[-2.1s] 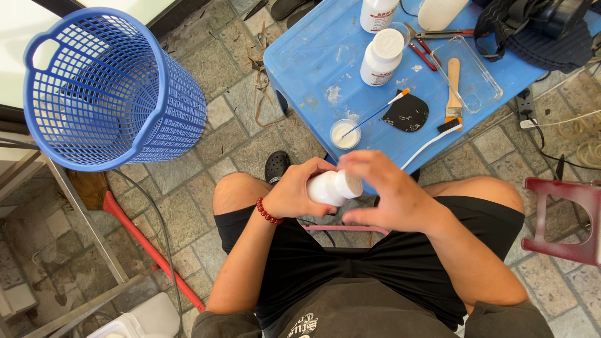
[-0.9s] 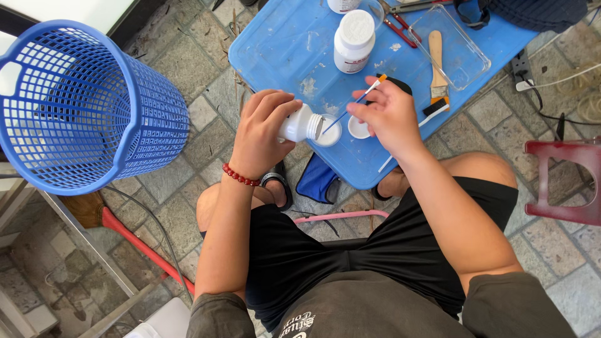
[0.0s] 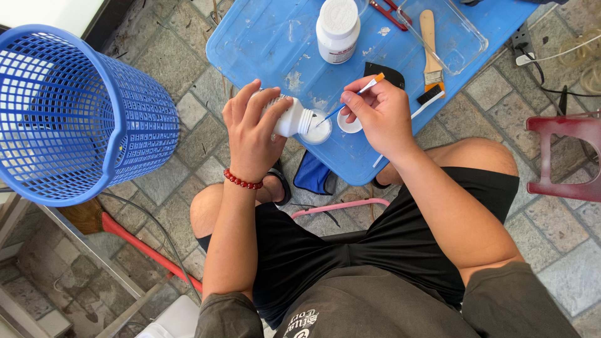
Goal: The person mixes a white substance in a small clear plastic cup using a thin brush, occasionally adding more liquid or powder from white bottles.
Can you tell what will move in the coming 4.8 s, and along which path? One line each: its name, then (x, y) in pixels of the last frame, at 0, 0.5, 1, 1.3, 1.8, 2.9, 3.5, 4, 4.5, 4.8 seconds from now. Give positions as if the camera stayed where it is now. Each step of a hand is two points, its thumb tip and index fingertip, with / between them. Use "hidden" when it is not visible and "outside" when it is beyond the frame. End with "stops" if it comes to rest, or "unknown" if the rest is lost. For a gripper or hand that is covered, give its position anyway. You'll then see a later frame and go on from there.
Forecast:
white plastic bottle: (285, 116) (286, 113) (283, 115) (286, 114) (287, 118) (276, 91) (281, 91) (282, 89) (284, 93) (286, 113)
white bottle cap: (349, 120) (349, 120) (349, 120) (349, 120) (349, 120) (349, 120) (372, 138) (303, 59) (278, 80) (270, 94)
thin blue paintbrush with orange bristles: (350, 100) (349, 103) (353, 104) (353, 106) (352, 108) (354, 114) (344, 116) stops
left hand: (284, 124)/(290, 101) (284, 120)/(295, 100) (286, 120)/(286, 101) (286, 122)/(291, 102) (287, 123)/(292, 105) (300, 102)/(264, 70) (304, 104)/(269, 72) (306, 101)/(267, 63) (304, 114)/(284, 66) (290, 120)/(305, 85)
right hand: (346, 95)/(346, 92) (346, 93)/(346, 92) (348, 95)/(349, 93) (348, 95)/(349, 94) (348, 98)/(350, 98) (358, 134)/(380, 124) (371, 152)/(372, 120) (313, 80)/(324, 53) (306, 90)/(264, 64) (294, 95)/(251, 81)

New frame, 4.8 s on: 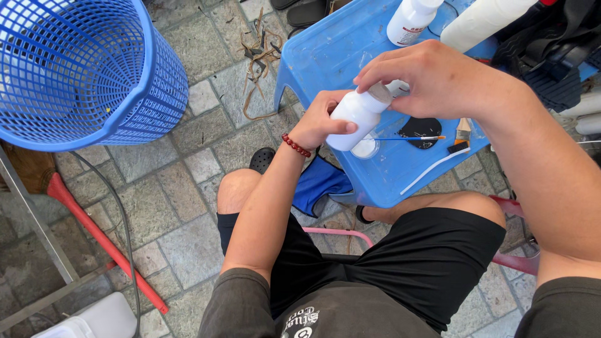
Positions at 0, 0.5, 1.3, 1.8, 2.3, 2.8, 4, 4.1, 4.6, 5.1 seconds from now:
white plastic bottle: (352, 121) (363, 82) (356, 67) (360, 74) stops
white bottle cap: (377, 97) (385, 62) (362, 48) (370, 62) (375, 56) stops
thin blue paintbrush with orange bristles: (406, 138) (406, 138) (397, 126) (408, 136) (401, 138) (398, 158) (396, 146) (392, 141) (390, 145) (397, 141)
left hand: (355, 128)/(370, 104) (376, 106)/(365, 57) (374, 85)/(347, 43) (371, 101)/(352, 43) (363, 171)/(356, 118) (364, 163)/(363, 122) (365, 166)/(361, 127) (366, 168)/(361, 130) (369, 164)/(361, 135) (370, 164)/(360, 130)
right hand: (384, 105)/(355, 82) (365, 72)/(388, 50) (394, 127)/(392, 119) (405, 139)/(405, 130) (406, 146)/(404, 141) (393, 153)/(385, 159) (378, 139)/(382, 145) (377, 137)/(381, 142) (373, 139)/(377, 142) (390, 135)/(395, 140)

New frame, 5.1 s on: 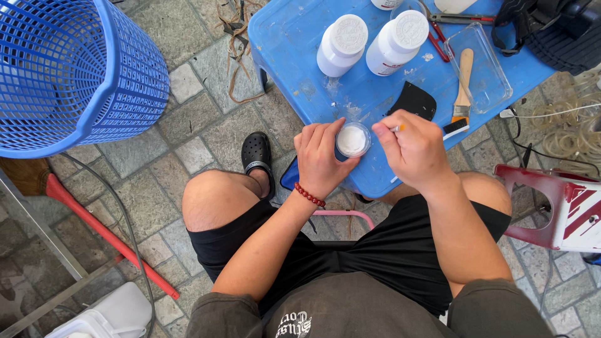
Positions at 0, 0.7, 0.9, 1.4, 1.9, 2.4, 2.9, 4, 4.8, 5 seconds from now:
thin blue paintbrush with orange bristles: (380, 132) (370, 142) (378, 135) (379, 134) (391, 131) (392, 150) (382, 167) (375, 152) (376, 167) (376, 171)
small clear plastic cup: (352, 140) (351, 141) (353, 140) (352, 139) (347, 140) (335, 149) (336, 159) (324, 155) stops
left hand: (356, 153)/(342, 119) (354, 153)/(342, 117) (355, 150)/(341, 115) (355, 151)/(341, 115) (351, 149)/(338, 126) (352, 153)/(325, 133) (358, 164)/(338, 138) (348, 153)/(322, 136) stops
right hand: (373, 126)/(380, 130) (365, 130)/(369, 133) (369, 127)/(374, 131) (373, 127)/(376, 130) (389, 123)/(384, 130) (390, 145)/(385, 148) (381, 160)/(381, 162) (371, 155)/(374, 158) (379, 155)/(374, 160) (374, 157)/(374, 161)

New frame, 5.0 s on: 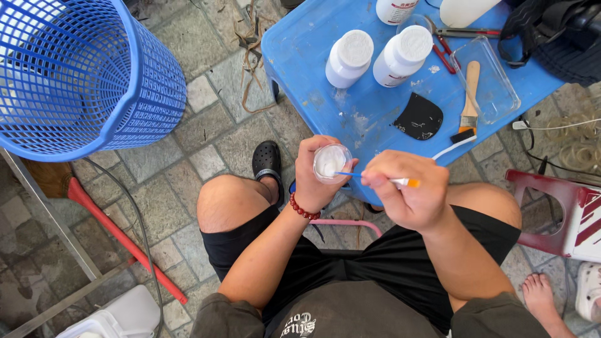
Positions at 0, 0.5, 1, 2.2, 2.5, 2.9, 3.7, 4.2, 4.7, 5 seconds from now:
thin blue paintbrush with orange bristles: (377, 177) (378, 178) (372, 179) (376, 166) (376, 163) (381, 162) (381, 164) (384, 165) (384, 169) (382, 172)
left hand: (355, 161)/(330, 142) (352, 166)/(337, 136) (357, 162)/(328, 142) (352, 160)/(338, 143) (346, 158)/(332, 142) (344, 153)/(325, 132) (349, 156)/(327, 137) (348, 155)/(325, 137) (348, 168)/(337, 139) (352, 161)/(330, 142)
right hand: (375, 163)/(375, 167) (378, 162)/(378, 168) (372, 165)/(373, 169) (370, 166)/(373, 167) (374, 162)/(373, 162) (382, 156)/(377, 159) (388, 156)/(385, 159) (387, 152)/(382, 157) (389, 158)/(382, 162) (384, 164)/(380, 167)

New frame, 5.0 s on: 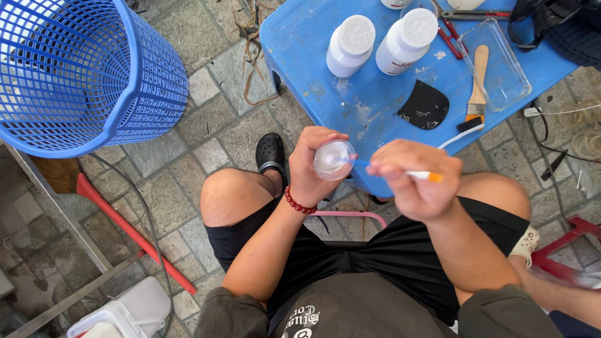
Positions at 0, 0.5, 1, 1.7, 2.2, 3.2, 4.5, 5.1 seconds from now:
thin blue paintbrush with orange bristles: (387, 167) (380, 174) (386, 189) (384, 185) (380, 183) (379, 178) (381, 169) (387, 156)
left hand: (356, 155)/(334, 136) (357, 157)/(330, 141) (353, 158)/(332, 140) (350, 157)/(330, 129) (364, 162)/(334, 142) (349, 145)/(333, 132) (351, 151)/(326, 135) (346, 154)/(329, 129)
right hand: (389, 159)/(385, 162) (381, 169)/(379, 172) (387, 182)/(385, 179) (392, 175)/(390, 177) (377, 176)/(377, 174) (374, 165)/(375, 169) (381, 159)/(378, 162) (383, 157)/(380, 161)

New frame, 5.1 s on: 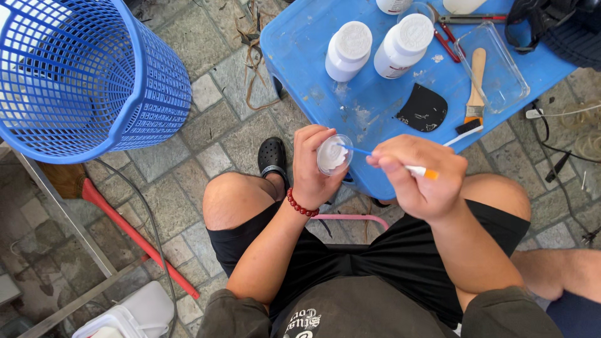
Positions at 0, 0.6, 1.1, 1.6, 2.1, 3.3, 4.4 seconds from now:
thin blue paintbrush with orange bristles: (386, 158) (383, 170) (383, 181) (382, 184) (390, 170) (377, 179) (379, 181)
small clear plastic cup: (333, 155) (335, 163) (339, 169) (336, 167) (334, 169) (331, 161) (328, 159)
left hand: (346, 155)/(330, 131) (362, 167)/(332, 140) (364, 174)/(343, 148) (358, 168)/(340, 146) (355, 171)/(341, 148) (344, 157)/(332, 138) (350, 154)/(324, 138)
right hand: (382, 158)/(380, 162) (389, 160)/(383, 164) (381, 169)/(381, 174) (369, 173)/(376, 174) (374, 169)/(376, 170) stops

